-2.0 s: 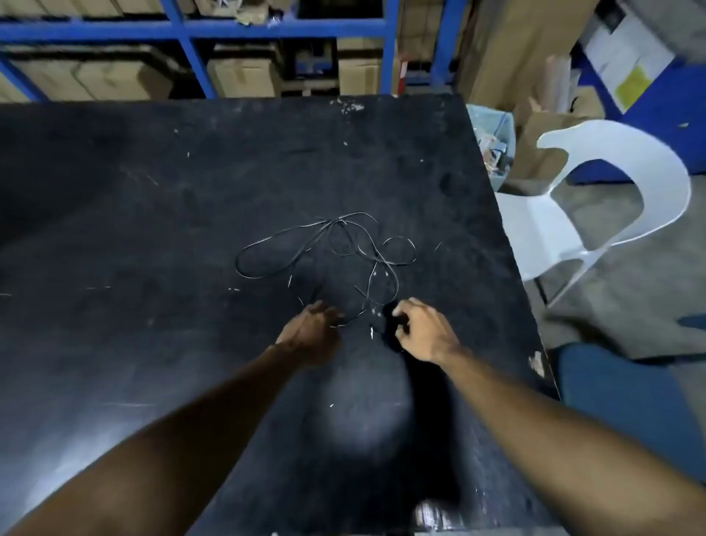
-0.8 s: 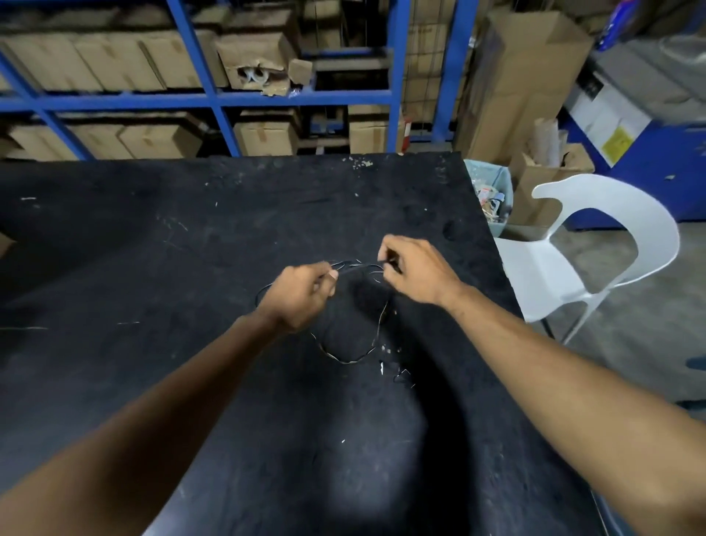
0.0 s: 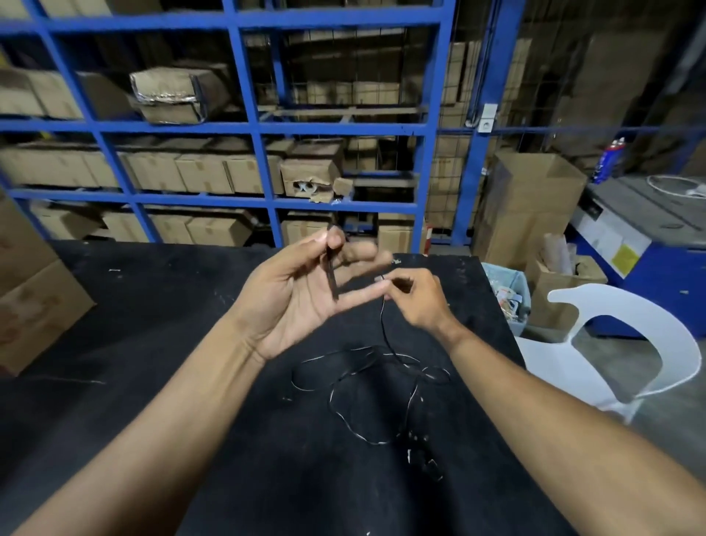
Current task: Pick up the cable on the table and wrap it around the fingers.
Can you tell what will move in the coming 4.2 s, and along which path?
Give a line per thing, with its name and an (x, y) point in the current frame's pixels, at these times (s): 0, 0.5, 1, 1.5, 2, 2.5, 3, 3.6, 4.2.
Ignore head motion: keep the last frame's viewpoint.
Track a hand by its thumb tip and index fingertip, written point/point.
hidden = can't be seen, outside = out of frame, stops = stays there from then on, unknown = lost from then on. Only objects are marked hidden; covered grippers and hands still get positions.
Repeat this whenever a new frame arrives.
thin black cable: (373, 359) (359, 357) (381, 361) (375, 352) (333, 284) (317, 261) (335, 269) (288, 212) (314, 257)
left hand: (335, 241)/(341, 251) (290, 173)/(315, 186) (351, 274)/(373, 290) (355, 229)/(385, 231) (294, 185)/(319, 174) (310, 231)/(339, 235) (336, 228)/(376, 227) (289, 181)/(318, 178) (309, 218)/(356, 215)
right hand: (382, 285)/(378, 283) (358, 299)/(347, 313) (384, 233)/(382, 237) (376, 257)/(362, 260) (343, 305)/(328, 316) (344, 255)/(347, 262) (359, 235)/(349, 227) (335, 287)/(331, 299) (342, 202)/(332, 192)

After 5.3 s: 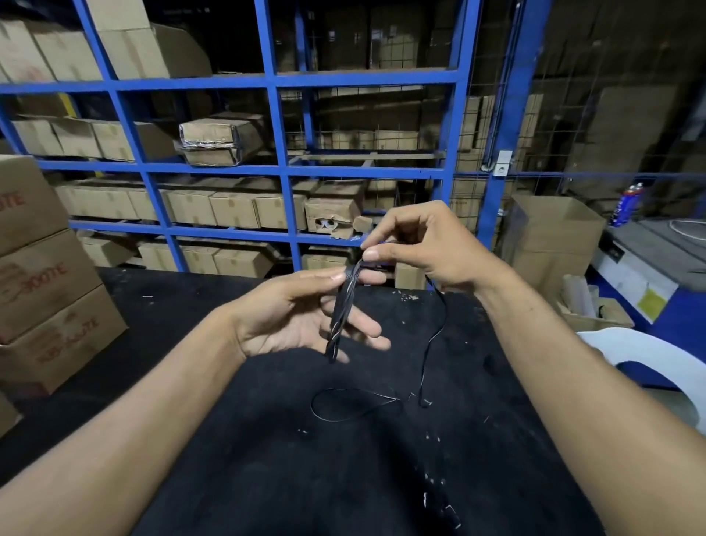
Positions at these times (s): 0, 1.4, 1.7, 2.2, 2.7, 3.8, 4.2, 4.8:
thin black cable: (342, 312) (346, 307) (341, 260) (329, 280) (346, 316) (348, 325) (346, 296) (326, 274)
left hand: (345, 278)/(379, 283) (349, 280)/(391, 278) (333, 230)/(373, 217) (327, 255)/(354, 250) (350, 286)/(389, 292) (358, 293)/(380, 304) (345, 263)/(388, 261) (324, 249)/(349, 241)
right hand: (365, 254)/(364, 248) (371, 251)/(367, 247) (356, 305)/(342, 302) (356, 301)/(357, 316) (365, 255)/(366, 254) (365, 292)/(369, 284) (370, 276)/(358, 277) (356, 329)/(352, 340)

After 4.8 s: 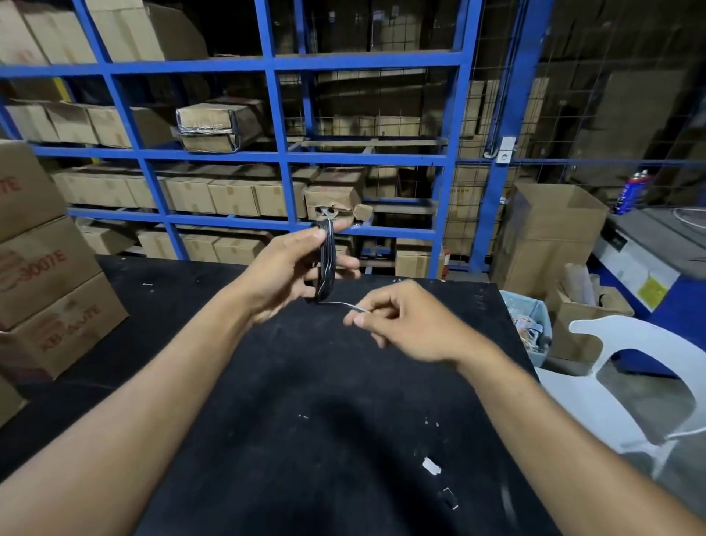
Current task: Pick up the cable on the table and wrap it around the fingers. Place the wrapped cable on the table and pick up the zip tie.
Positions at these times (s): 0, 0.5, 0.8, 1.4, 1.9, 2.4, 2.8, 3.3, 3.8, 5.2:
thin black cable: (325, 259) (352, 313) (349, 285) (338, 274) (355, 311) (367, 324) (363, 326) (378, 334) (388, 336) (392, 427)
left hand: (324, 233)/(349, 226) (362, 283)/(398, 293) (349, 253)/(391, 249) (343, 246)/(365, 239) (368, 285)/(378, 312) (368, 288)/(363, 308) (363, 285)/(354, 304) (378, 287)/(374, 311) (390, 284)/(381, 317) (389, 388)/(377, 402)
right hand: (356, 314)/(352, 326) (383, 259)/(377, 257) (378, 279)/(366, 276) (368, 336)/(354, 345) (381, 297)/(389, 298) (389, 280)/(383, 277) (375, 292)/(368, 288) (389, 297)/(401, 317) (397, 302)/(400, 325) (477, 455)/(470, 461)

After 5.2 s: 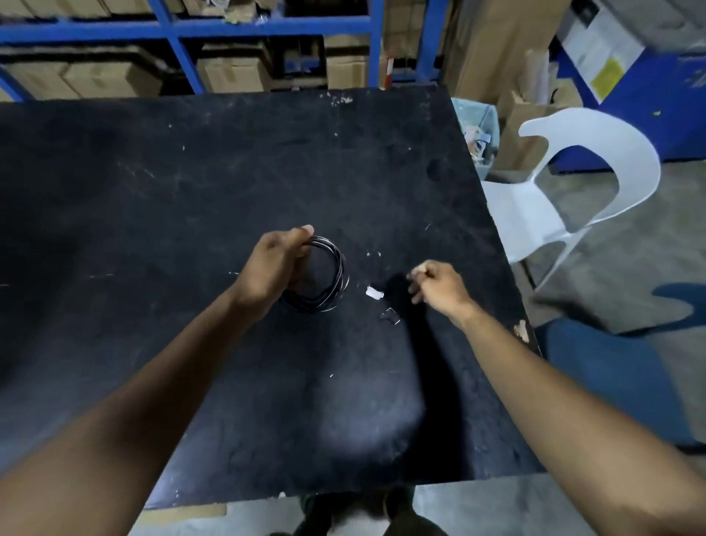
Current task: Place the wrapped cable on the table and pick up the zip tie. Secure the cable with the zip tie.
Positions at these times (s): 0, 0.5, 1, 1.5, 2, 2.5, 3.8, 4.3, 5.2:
thin black cable: (316, 274) (321, 292) (323, 308) (321, 284) (301, 247) (291, 219) (346, 210) (338, 229) (336, 240)
black binder clip: (389, 316) (392, 312) (387, 319) (372, 281) (326, 259) (316, 229) (343, 176) (347, 196) (347, 207)
left hand: (307, 230)/(290, 250) (312, 250)/(298, 271) (316, 263)/(303, 290) (338, 256)/(315, 280) (311, 237)/(280, 231) (262, 186)/(265, 206) (327, 163)/(321, 198) (324, 194)/(319, 216) (333, 201)/(314, 228)
right hand: (417, 278)/(409, 286) (392, 324)/(393, 314) (394, 330)/(389, 323) (374, 284)/(378, 282) (340, 261)/(341, 258) (332, 228)/(337, 228) (360, 201)/(364, 187) (365, 205)/(367, 199) (357, 211)/(363, 197)

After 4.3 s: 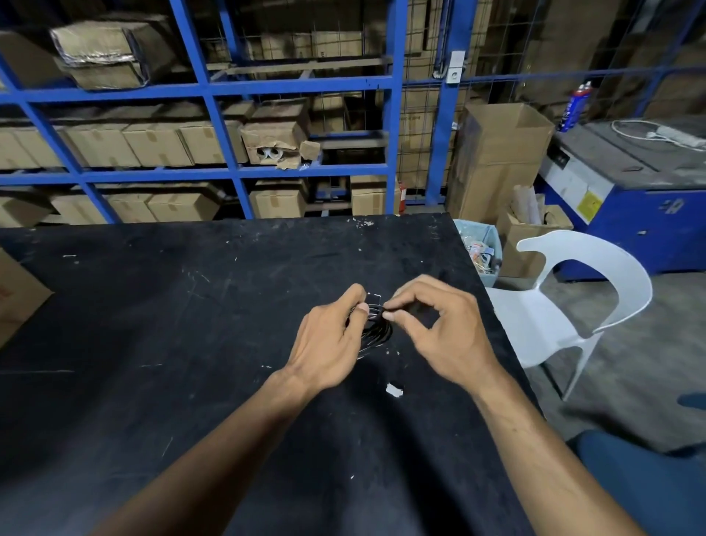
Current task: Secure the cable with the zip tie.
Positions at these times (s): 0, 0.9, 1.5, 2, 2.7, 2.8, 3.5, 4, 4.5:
thin black cable: (370, 327) (368, 335) (371, 336) (365, 346) (366, 350) (364, 349) (358, 314) (378, 305) (362, 312)
black binder clip: (378, 306) (379, 313) (381, 320) (384, 315) (382, 308) (380, 305) (337, 277) (365, 271) (380, 281)
left hand: (360, 303)/(356, 318) (366, 307)/(352, 327) (371, 315)/(354, 328) (368, 321)/(351, 336) (365, 307)/(356, 328) (362, 306)/(354, 326) (331, 294)/(337, 304) (347, 295)/(372, 299) (351, 306)/(361, 316)
right hand: (389, 311)/(390, 307) (383, 315)/(387, 305) (384, 331)/(386, 299) (383, 320)/(387, 314) (382, 314)/(382, 304) (386, 312)/(381, 296) (365, 335)/(361, 326) (375, 332)/(373, 326) (370, 336)/(395, 316)

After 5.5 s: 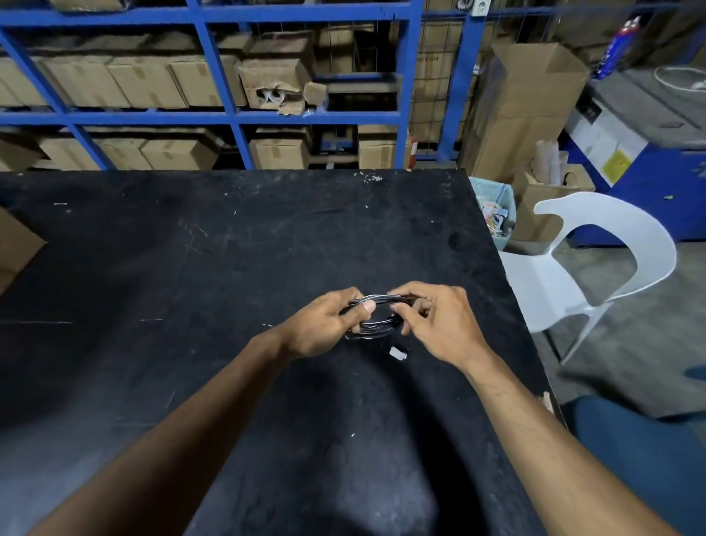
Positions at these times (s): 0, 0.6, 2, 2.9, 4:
thin black cable: (375, 316) (342, 346) (379, 353) (380, 320) (427, 303)
black binder clip: (410, 315) (371, 349) (408, 369) hidden hidden
black binder clip: (398, 353) (398, 353) (400, 315) (392, 322) (429, 320)
left hand: (370, 302)/(362, 321) (341, 325)/(336, 343) (366, 328)/(363, 346) (385, 317)/(374, 317) (415, 306)/(411, 316)
right hand: (394, 305)/(387, 300) (423, 344)/(415, 346) (407, 317)/(405, 313) (406, 319)/(403, 314) (420, 311)/(424, 307)

